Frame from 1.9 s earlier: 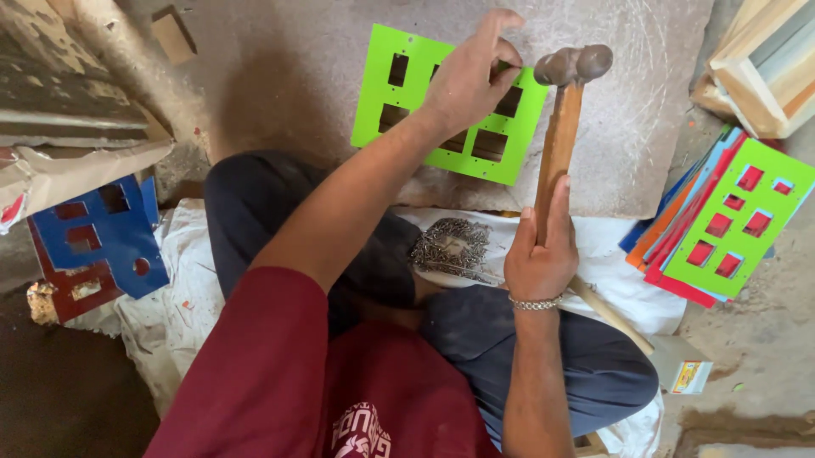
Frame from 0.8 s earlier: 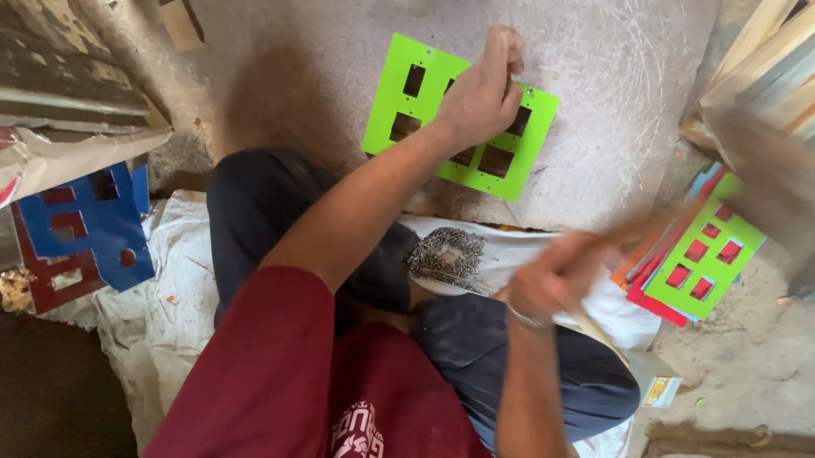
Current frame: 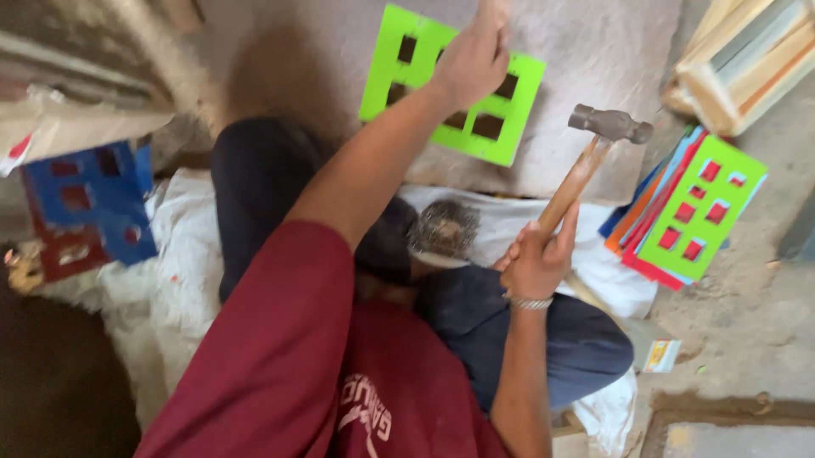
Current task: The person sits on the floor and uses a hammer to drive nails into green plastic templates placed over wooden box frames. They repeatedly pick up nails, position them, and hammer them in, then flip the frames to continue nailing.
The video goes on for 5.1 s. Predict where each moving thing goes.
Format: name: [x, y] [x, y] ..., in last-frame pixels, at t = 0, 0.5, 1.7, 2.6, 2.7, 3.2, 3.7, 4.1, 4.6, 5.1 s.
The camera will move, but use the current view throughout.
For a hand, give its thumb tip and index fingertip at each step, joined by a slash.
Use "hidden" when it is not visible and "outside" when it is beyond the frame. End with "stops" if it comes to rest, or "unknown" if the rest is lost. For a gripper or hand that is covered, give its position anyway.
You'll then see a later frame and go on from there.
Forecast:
ball-peen hammer with wooden handle: [576, 181] [559, 195] [571, 183] [520, 136] [506, 107] [466, 60] [468, 57] [462, 53] [478, 45] [597, 53]
left hand: [506, 42]/[504, 14] [452, 232]/[454, 224] outside [429, 13]/outside [432, 11]/outside [433, 9]/outside [433, 8]/outside [433, 11]/outside stops
right hand: [540, 221]/[589, 198] [533, 231]/[565, 209] [540, 224]/[574, 203] [493, 208]/[526, 175] [481, 190]/[511, 154] [456, 146]/[476, 100] [459, 146]/[479, 98] [457, 147]/[476, 96] [465, 140]/[490, 89] [513, 143]/[579, 112]

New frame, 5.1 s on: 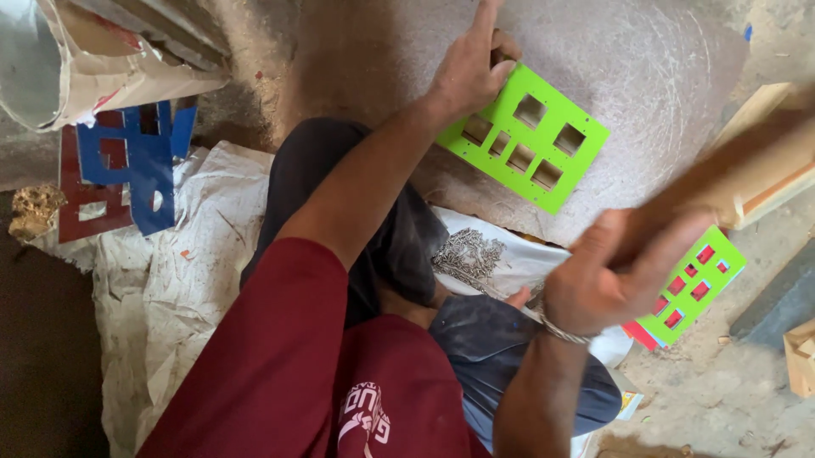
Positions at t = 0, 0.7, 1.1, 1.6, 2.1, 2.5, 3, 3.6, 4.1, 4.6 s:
ball-peen hammer with wooden handle: [726, 172] [540, 124] [542, 123] [548, 121] [561, 120] [696, 249] [542, 258] [546, 262] [533, 251] [520, 236]
wooden box with green template top: [522, 137] [522, 137] [522, 137] [522, 137] [522, 137] [522, 137] [522, 137] [537, 101] [516, 89] [533, 122]
left hand: [511, 62]/outside [517, 63]/outside [516, 63]/outside [519, 61]/[515, 1] [515, 59]/outside [503, 55]/[506, 5] [519, 110]/[550, 39] [512, 200]/[502, 102] [541, 73]/[532, 45] [537, 123]/[566, 71]
right hand: [616, 218]/[697, 214] [512, 197]/[543, 164] [512, 197]/[545, 163] [514, 196]/[548, 163] [522, 197]/[558, 165] [595, 218]/[665, 231] [499, 302]/[537, 281] [509, 301]/[542, 275] [502, 290]/[529, 263] [493, 278]/[519, 250]

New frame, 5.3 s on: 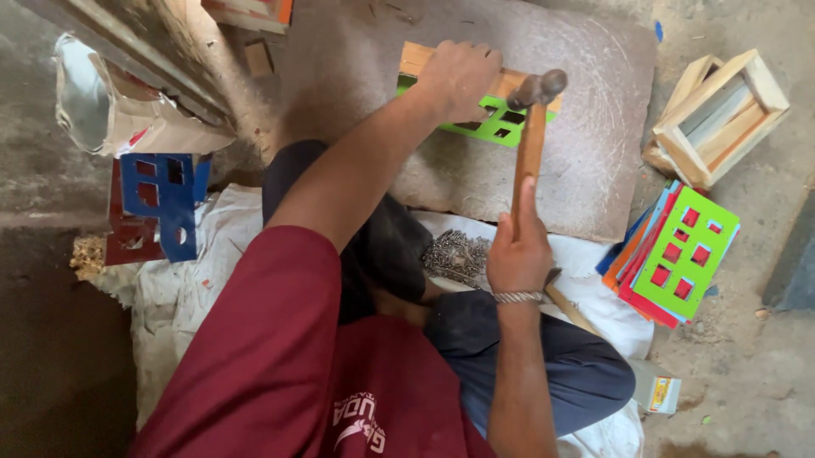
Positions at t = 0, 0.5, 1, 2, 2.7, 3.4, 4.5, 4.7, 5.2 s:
ball-peen hammer with wooden handle: [530, 146] [544, 232] [543, 225] [530, 224] [531, 210] [527, 116] [557, 121] [550, 104] [532, 207]
wooden box with green template top: [478, 102] [464, 131] [450, 108] stops
left hand: [483, 121]/[486, 73] [477, 127]/[470, 91] [448, 264]/[453, 259] [498, 78]/[504, 73] [496, 85]/[502, 81] [496, 84]/[494, 46] [486, 81]/[487, 45] [484, 77]/[486, 48] [498, 78]/[499, 45]
right hand: [503, 217]/[531, 181] [519, 260]/[547, 242] [521, 250]/[524, 242] [513, 248]/[514, 235] [503, 240]/[538, 220] [508, 164]/[532, 128] [532, 161]/[558, 140] [518, 158]/[547, 125] [509, 229]/[544, 206]

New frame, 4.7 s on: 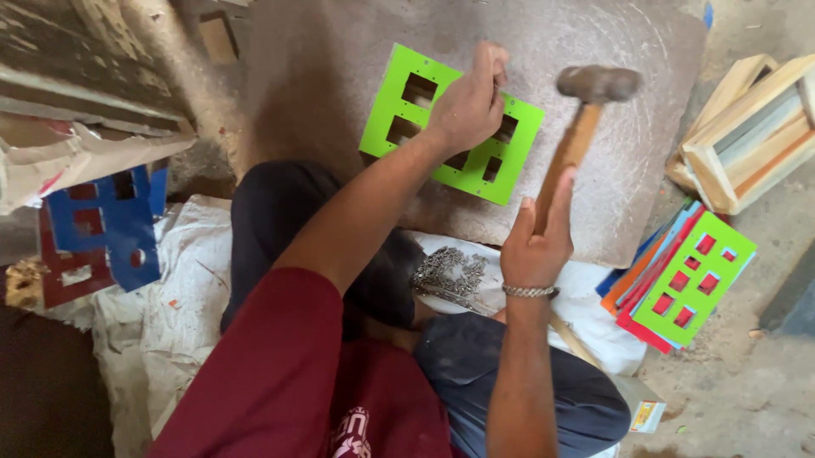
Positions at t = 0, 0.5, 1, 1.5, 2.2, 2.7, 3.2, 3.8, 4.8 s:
ball-peen hammer with wooden handle: [572, 146] [537, 250] [533, 273] [533, 276] [539, 265] [544, 249] [472, 148] [458, 100] [450, 95]
left hand: [493, 90]/[498, 58] [509, 96]/[514, 58] [437, 289]/[450, 277] [456, 284]/[458, 275] [417, 48]/[427, 43] [420, 58]/[430, 53] [421, 63]/[426, 59] [420, 53]/[406, 15] [400, 49]/[400, 17]
right hand: [526, 204]/[565, 173] [509, 275]/[549, 248] [515, 290]/[544, 266] [517, 292]/[549, 270] [518, 287]/[551, 265] [498, 282]/[550, 261] [445, 207]/[479, 167] [437, 167]/[459, 120] [444, 166]/[466, 118]

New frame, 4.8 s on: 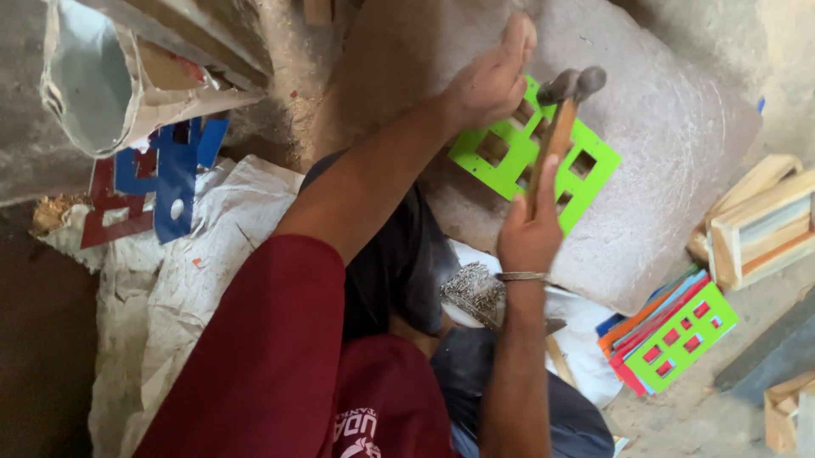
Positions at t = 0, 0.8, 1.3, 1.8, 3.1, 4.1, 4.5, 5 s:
ball-peen hammer with wooden handle: [555, 140] [584, 302] [589, 290] [604, 284] [599, 282] [580, 292] [646, 277] [551, 321]
wooden box with green template top: [534, 153] [544, 204] [710, 95] outside outside stops
open wooden box frame: [768, 229] [768, 229] [768, 229] [768, 229] [574, 135] [533, 141] [529, 145] [528, 131]
left hand: [509, 80]/[525, 53] [473, 210]/[493, 214] [591, 135]/[640, 140] outside [569, 221]/[561, 205] [539, 156]/[559, 144] [543, 157]/[560, 145] [464, 151]/[471, 46]
right hand: [529, 203]/[566, 165] [563, 312]/[594, 297] [567, 301]/[595, 288] [586, 298]/[606, 284] [584, 293]/[602, 281] [550, 308]/[594, 285] [599, 300]/[661, 284] [514, 351]/[557, 327]

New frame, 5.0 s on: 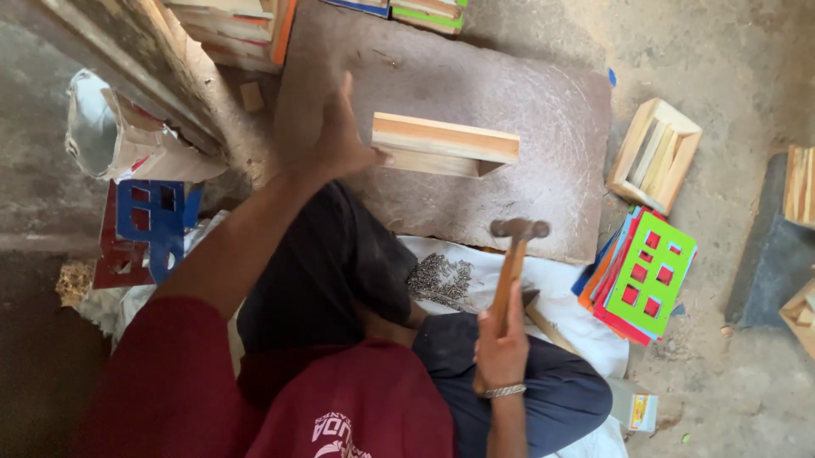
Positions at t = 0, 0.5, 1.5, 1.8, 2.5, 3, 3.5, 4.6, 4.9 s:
ball-peen hammer with wooden handle: [508, 280] [569, 164] [556, 262] [558, 240] [550, 240] [555, 255] [545, 248] [540, 250] [538, 252]
open wooden box frame: [444, 145] [506, 154] [448, 183] [436, 171] stops
green plastic template: [651, 275] [651, 275] [651, 275] [651, 275] [654, 303] [472, 231] [446, 248] [455, 234] [457, 230]
left hand: [388, 163]/[360, 86] [436, 155]/[428, 135] [548, 212]/[558, 215] [642, 296]/[652, 294] [661, 309]/[663, 307] [483, 249]/[486, 244] [457, 272]/[463, 252] unknown
right hand: [483, 317]/[517, 286] [490, 224]/[542, 202] [530, 277]/[561, 268] [498, 273]/[529, 260] [512, 264]/[510, 268] [514, 265]/[532, 267] [516, 258]/[550, 262] [519, 253]/[556, 258] [525, 249]/[562, 254]

